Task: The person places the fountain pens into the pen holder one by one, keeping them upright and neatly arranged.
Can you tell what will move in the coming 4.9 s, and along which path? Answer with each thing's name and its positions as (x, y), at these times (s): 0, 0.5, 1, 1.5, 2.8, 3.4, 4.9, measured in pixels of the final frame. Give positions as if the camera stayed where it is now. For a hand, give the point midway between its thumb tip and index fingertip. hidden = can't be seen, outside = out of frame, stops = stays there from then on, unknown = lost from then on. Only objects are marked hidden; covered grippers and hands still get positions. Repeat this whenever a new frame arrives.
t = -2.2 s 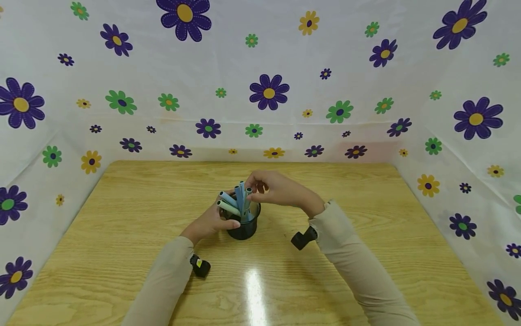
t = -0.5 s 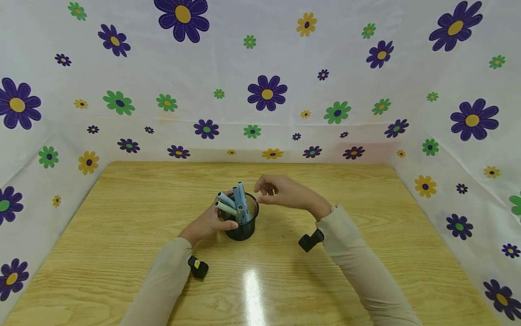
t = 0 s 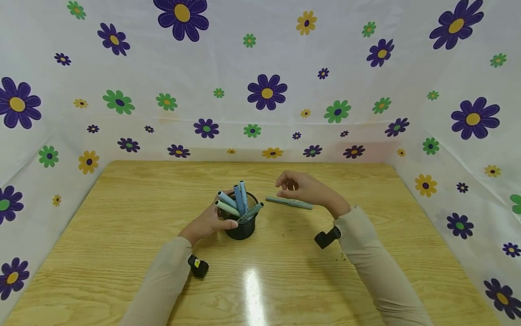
right hand: (278, 190) (289, 191) (297, 194) (300, 196) (304, 205) (304, 206) (312, 200)

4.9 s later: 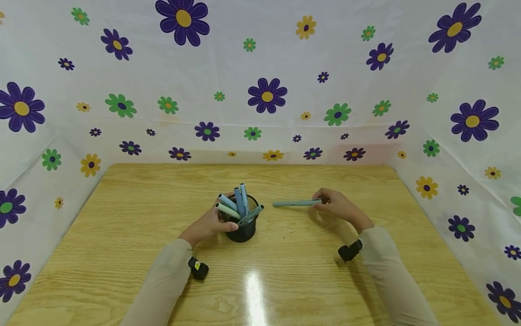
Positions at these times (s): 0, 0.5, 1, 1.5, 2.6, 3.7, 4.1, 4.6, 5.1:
grey-green fountain pen: (297, 203) (301, 202) (307, 203) (303, 197) (284, 181) (250, 193) (247, 199) (244, 208) (242, 212)
right hand: (312, 202) (314, 197) (313, 194) (310, 189) (289, 172) (251, 184) (246, 192) (243, 200) (240, 207)

